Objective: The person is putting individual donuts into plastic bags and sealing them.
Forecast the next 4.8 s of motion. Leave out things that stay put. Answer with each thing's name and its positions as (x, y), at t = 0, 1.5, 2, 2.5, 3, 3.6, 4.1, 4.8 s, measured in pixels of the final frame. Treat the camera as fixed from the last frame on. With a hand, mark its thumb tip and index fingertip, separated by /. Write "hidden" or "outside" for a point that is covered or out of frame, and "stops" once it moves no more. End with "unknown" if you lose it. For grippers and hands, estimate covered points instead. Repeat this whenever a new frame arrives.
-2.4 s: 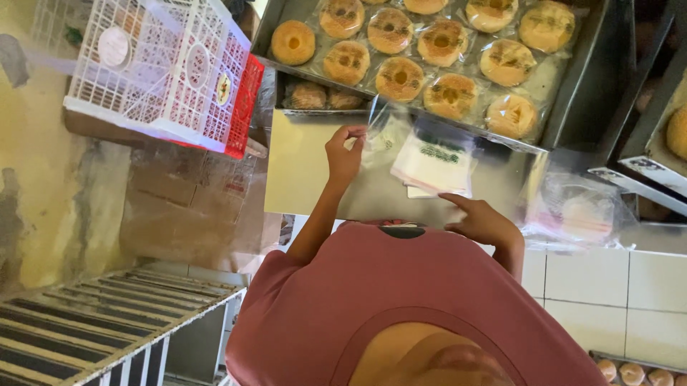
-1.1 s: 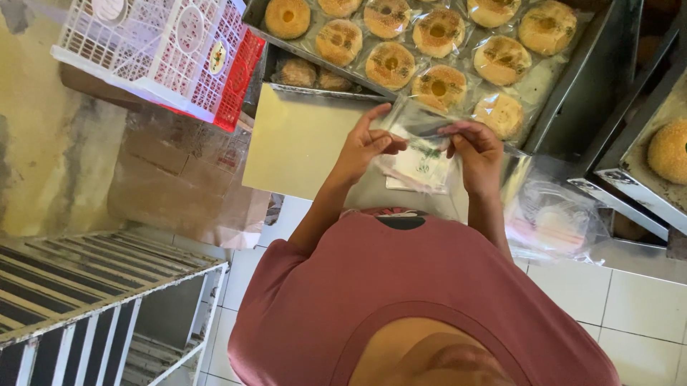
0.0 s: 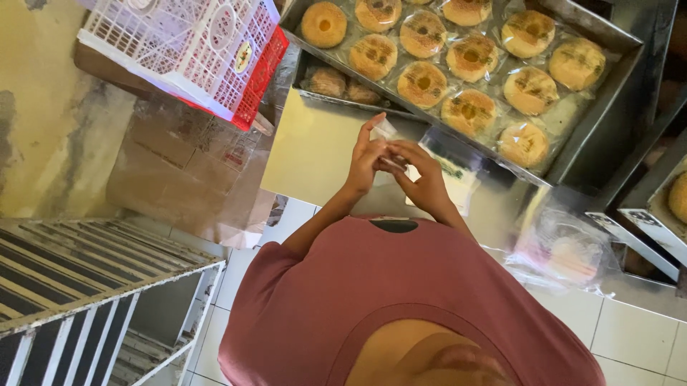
clear plastic bag: (386, 142) (365, 153) (351, 149) (345, 139) (334, 127) (320, 106) (237, 77) (236, 88)
sesame donut with yellow filling: (323, 25) (323, 25) (323, 25) (323, 25) (323, 25) (323, 25) (323, 25) (319, 40)
left hand: (381, 142)/(381, 115) (353, 144)/(352, 143) (337, 138)/(334, 136) (318, 141)/(330, 125) (331, 152)/(346, 143) (287, 134)/(299, 107) (227, 122)/(220, 88) (227, 125)/(220, 93)
right hand: (390, 171)/(390, 143) (375, 167)/(379, 153) (372, 145)/(369, 147) (355, 146)/(362, 129) (341, 140)/(339, 127) (338, 108)/(337, 109) (340, 46)/(345, 42) (315, 4)/(331, 27)

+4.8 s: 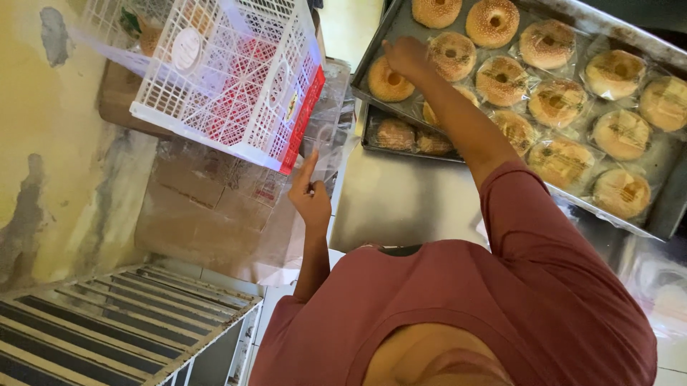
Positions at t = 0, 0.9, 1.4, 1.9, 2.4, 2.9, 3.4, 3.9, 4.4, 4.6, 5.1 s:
clear plastic bag: (327, 145) (332, 157) (364, 158) (444, 163) (526, 189) (557, 191) (564, 195) (551, 188) (531, 177) (528, 175) (511, 177)
sesame donut with yellow filling: (391, 79) (389, 84) (424, 70) (502, 188) (536, 240) (550, 227) (564, 214) (546, 210) (539, 193) (532, 182) (507, 177)
left hand: (315, 183)/(314, 153) (322, 190)/(322, 160) (349, 186)/(355, 158) (446, 188)/(473, 167) (527, 218)/(546, 204) (549, 222)/(574, 211) (558, 234)/(587, 220) (540, 236)/(570, 233) (549, 241)/(576, 241) (555, 245)/(585, 246) (517, 230)/(554, 220)
right hand: (382, 41)/(396, 62) (391, 57)/(385, 70) (456, 45)/(430, 43) (545, 167)/(511, 158) (570, 212)/(524, 191) (593, 210)/(561, 204) (606, 214)/(579, 201) (598, 218)/(562, 201) (565, 209)/(544, 194) (555, 198)/(547, 196) (531, 187)/(522, 187)

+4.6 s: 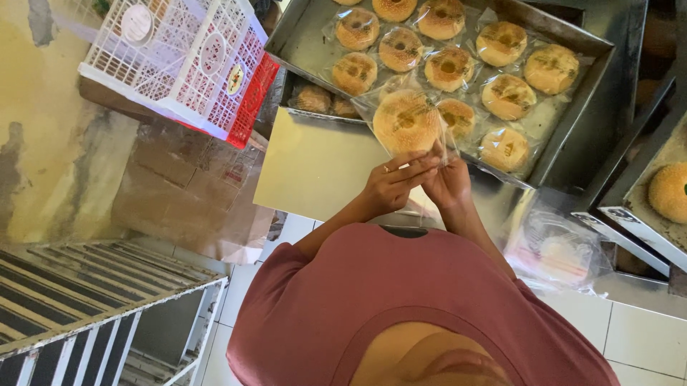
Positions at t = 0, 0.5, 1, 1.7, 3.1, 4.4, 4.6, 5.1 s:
clear plastic bag: (401, 116) (392, 121) (389, 152) (409, 164) (418, 162) (425, 173) (427, 172) (431, 170)
sesame donut with yellow filling: (406, 122) (390, 121) (385, 158) (403, 171) (416, 170) (425, 181) stops
left hand: (414, 173)/(435, 170) (394, 166)/(415, 151) (377, 157)/(382, 127) (391, 158)/(396, 129) (392, 144)/(402, 143) (414, 146)/(420, 125) (414, 148)/(425, 126) (415, 151)/(426, 131)
right hand: (442, 146)/(433, 142) (424, 136)/(413, 136) (427, 167)/(405, 166) (402, 179)/(403, 159) (454, 150)/(437, 149) (425, 131)/(427, 123) (428, 126)/(432, 121) (474, 120)/(466, 122)

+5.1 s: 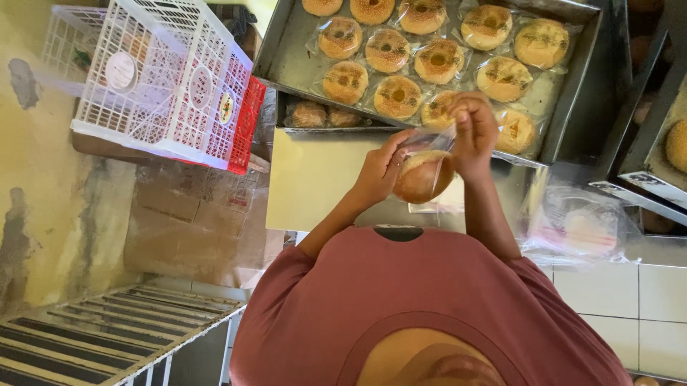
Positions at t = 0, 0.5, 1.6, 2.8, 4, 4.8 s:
clear plastic bag: (423, 167) (415, 171) (420, 167) (408, 166) (413, 164) (408, 177)
sesame donut with yellow filling: (422, 177) (415, 178) (419, 176) (404, 176) (412, 174) (408, 179)
left hand: (405, 150)/(412, 129) (402, 147)/(408, 125) (397, 147)/(407, 128) (369, 140)/(379, 122) (368, 140)/(380, 127) (350, 146)/(359, 144)
right hand: (458, 111)/(450, 114) (409, 132)/(418, 127) (490, 105)/(485, 113) (447, 153)/(453, 124) (461, 141)/(459, 133) (464, 148)/(456, 151)

